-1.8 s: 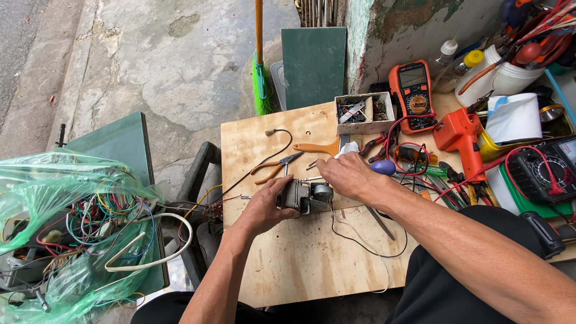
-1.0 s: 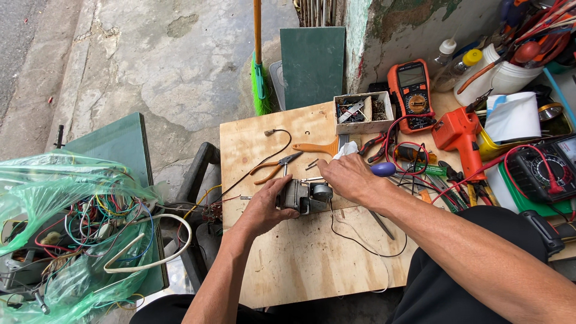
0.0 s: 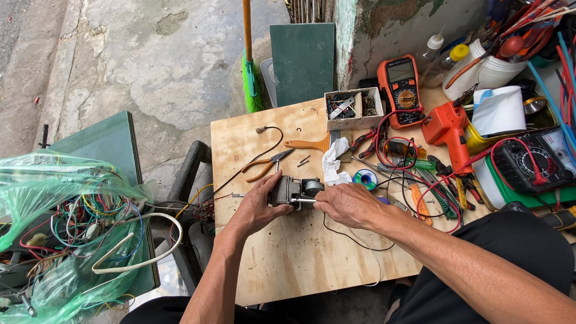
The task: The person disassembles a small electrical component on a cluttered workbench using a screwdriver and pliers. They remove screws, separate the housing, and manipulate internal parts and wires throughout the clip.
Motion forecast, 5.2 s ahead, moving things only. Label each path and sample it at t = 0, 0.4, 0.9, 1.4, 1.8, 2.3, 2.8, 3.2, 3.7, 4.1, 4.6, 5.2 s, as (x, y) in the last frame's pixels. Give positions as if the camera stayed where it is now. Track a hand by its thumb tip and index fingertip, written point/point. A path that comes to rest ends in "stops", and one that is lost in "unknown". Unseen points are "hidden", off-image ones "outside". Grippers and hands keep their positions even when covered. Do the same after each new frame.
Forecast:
right hand: (317, 202)/(326, 208) (317, 204)/(326, 212) (314, 207)/(316, 217) (308, 207)/(323, 210) (305, 201)/(316, 202) (312, 198)/(309, 198) (320, 199)/(315, 198) (322, 198)/(318, 198) (319, 201)/(320, 195) stops

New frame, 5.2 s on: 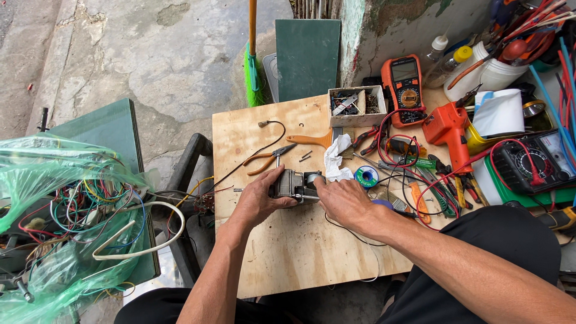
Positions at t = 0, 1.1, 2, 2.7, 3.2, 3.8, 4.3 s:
blue-handled screwdriver: (360, 203) (370, 211) stops
long dark screw: hidden hidden (297, 175) (297, 174) (296, 174) (303, 161) (309, 169)
right hand: (321, 200)/(325, 193) (330, 173)/(325, 171) (295, 170)/(293, 167) (292, 157)/(293, 170) (295, 168)/(294, 173) (317, 162)/(320, 169) (297, 198)/(296, 193)

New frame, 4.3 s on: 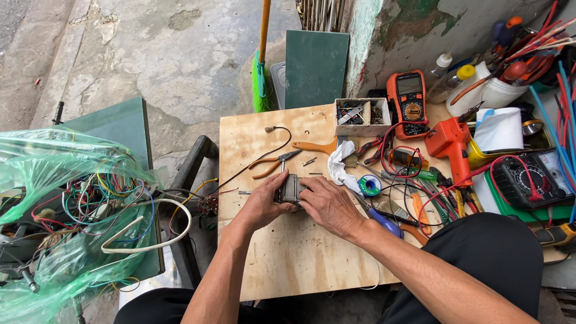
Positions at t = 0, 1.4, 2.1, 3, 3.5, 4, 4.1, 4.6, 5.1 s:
grey metal fan motor with shaft: (287, 189) (288, 191) (286, 190) (288, 177) (301, 183) (312, 187) (315, 189) stops
motor end housing with round gear motor and wires: hidden (310, 191) (302, 199) (310, 193) (321, 211) (329, 217) (330, 220) (328, 226) (327, 228)
left hand: (293, 208)/(288, 169) (299, 212)/(281, 175) (279, 189)/(278, 202) (302, 169)/(293, 178) (327, 187)/(299, 186) (343, 201)/(307, 182) (342, 201)/(307, 182) (342, 206)/(309, 187) (340, 208)/(310, 191)
right hand: (301, 202)/(301, 197) (306, 199)/(305, 173) (303, 212)/(305, 188) (308, 201)/(315, 175) (350, 121)/(348, 95) (300, 151)/(320, 123) (301, 154)/(300, 166) (313, 148)/(311, 178) (320, 146)/(314, 176)

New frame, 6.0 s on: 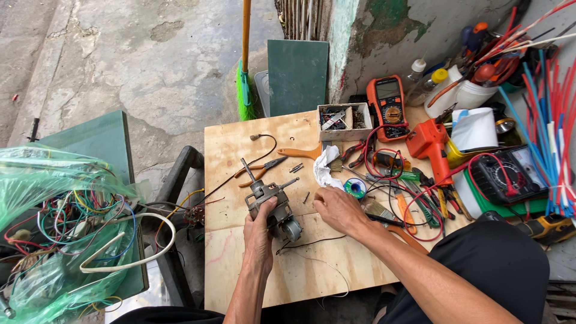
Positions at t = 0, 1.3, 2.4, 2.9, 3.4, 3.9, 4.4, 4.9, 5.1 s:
grey metal fan motor with shaft: (265, 200) (261, 204) (272, 201) (278, 197) (276, 198) (258, 194) (268, 194) (268, 198) (260, 199)
motor end housing with round gear motor and wires: (285, 224) (281, 228) (293, 226) (294, 227) (295, 227) (286, 206) (292, 217) (293, 220) (287, 210)
orange-handled needle-nose pliers: (262, 168) (262, 168) (311, 166) (304, 200) (302, 190) (312, 201) (300, 187) (305, 185) (305, 190)
left hand: (273, 199)/(266, 202) (263, 208)/(264, 211) (274, 200)/(277, 204) (296, 195)/(275, 207) (296, 196)/(278, 208) (269, 186)/(265, 196) (282, 188)/(271, 199) (282, 194)/(278, 203) (272, 191)/(268, 202)
right hand: (319, 199)/(320, 206) (290, 172)/(292, 171) (301, 182)/(296, 165) (301, 196)/(299, 188) (310, 197)/(316, 197) (311, 202)/(308, 211) (303, 201)/(309, 209) (314, 193)/(320, 197) (308, 205)/(319, 215)

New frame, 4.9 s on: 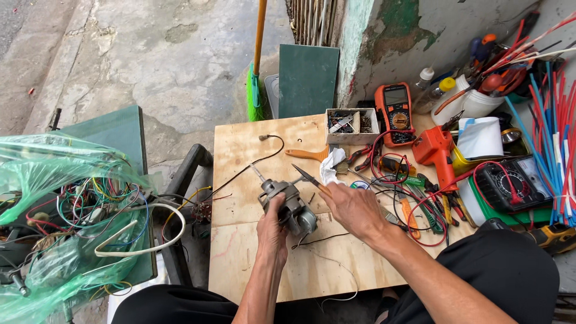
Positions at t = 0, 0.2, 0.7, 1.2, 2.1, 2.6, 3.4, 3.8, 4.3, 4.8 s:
grey metal fan motor with shaft: (277, 195) (269, 196) (263, 195) (272, 193) (276, 198) (273, 194) (263, 195) (259, 199) (276, 195) (281, 201)
motor end housing with round gear motor and wires: (301, 218) (295, 208) (291, 205) (297, 201) (302, 209) (300, 205) (307, 208) (307, 220) hidden hidden
orange-handled needle-nose pliers: (316, 183) (316, 186) (323, 191) hidden hidden hidden (333, 206) stops
left hand: (292, 191)/(286, 201) (282, 188)/(277, 200) (272, 186)/(267, 198) (275, 189)/(280, 195) (272, 186)/(287, 191) (280, 188)/(282, 190) (269, 186)/(273, 189) (251, 186)/(266, 192) (280, 186)/(286, 188) (254, 180)/(273, 184)
right hand: (322, 192)/(327, 197) (316, 203)/(327, 214) (324, 202)/(330, 217) (291, 223)/(299, 185) (305, 223)/(304, 197) (306, 219)/(301, 193) (310, 223)/(310, 198) (316, 232)/(309, 206) (275, 222)/(290, 174) (280, 224)/(289, 179)

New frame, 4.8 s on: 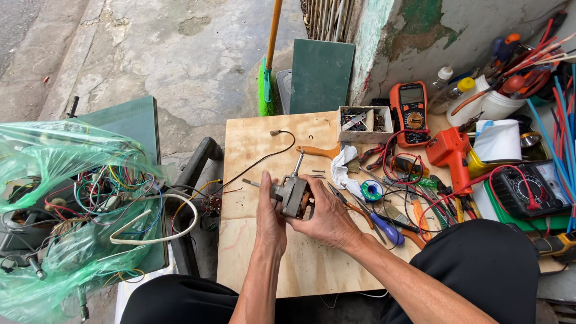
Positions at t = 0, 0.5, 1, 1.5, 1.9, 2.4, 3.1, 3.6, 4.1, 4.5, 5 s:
grey metal fan motor with shaft: (291, 195) (292, 197) (293, 198) (293, 198) (293, 195) (280, 195) (269, 194) (273, 195) (268, 194) (270, 197) (282, 193)
orange-handled needle-nose pliers: (349, 204) (349, 204) (349, 204) (349, 204) (349, 204) (349, 204) (349, 204) (345, 201) (356, 167) (351, 181) (359, 166)
left hand: (264, 174)/(282, 178) (300, 175)/(283, 180) (298, 174)/(288, 181) (299, 174)/(288, 181) (304, 187)/(290, 184) (301, 199)/(279, 188) (291, 195)/(266, 192) (295, 198)/(263, 190) (288, 191)/(260, 191) (287, 192)/(269, 198) (292, 188)/(275, 191)
right hand: (289, 219)/(299, 173) (288, 220)/(299, 178) (290, 223)/(301, 181) (288, 221)/(303, 180) (294, 220)/(306, 177) (305, 222)/(311, 168) (359, 191)/(362, 205) (344, 222)/(353, 202) (361, 170)/(343, 168) (353, 192)/(344, 181) (342, 187)/(337, 170)

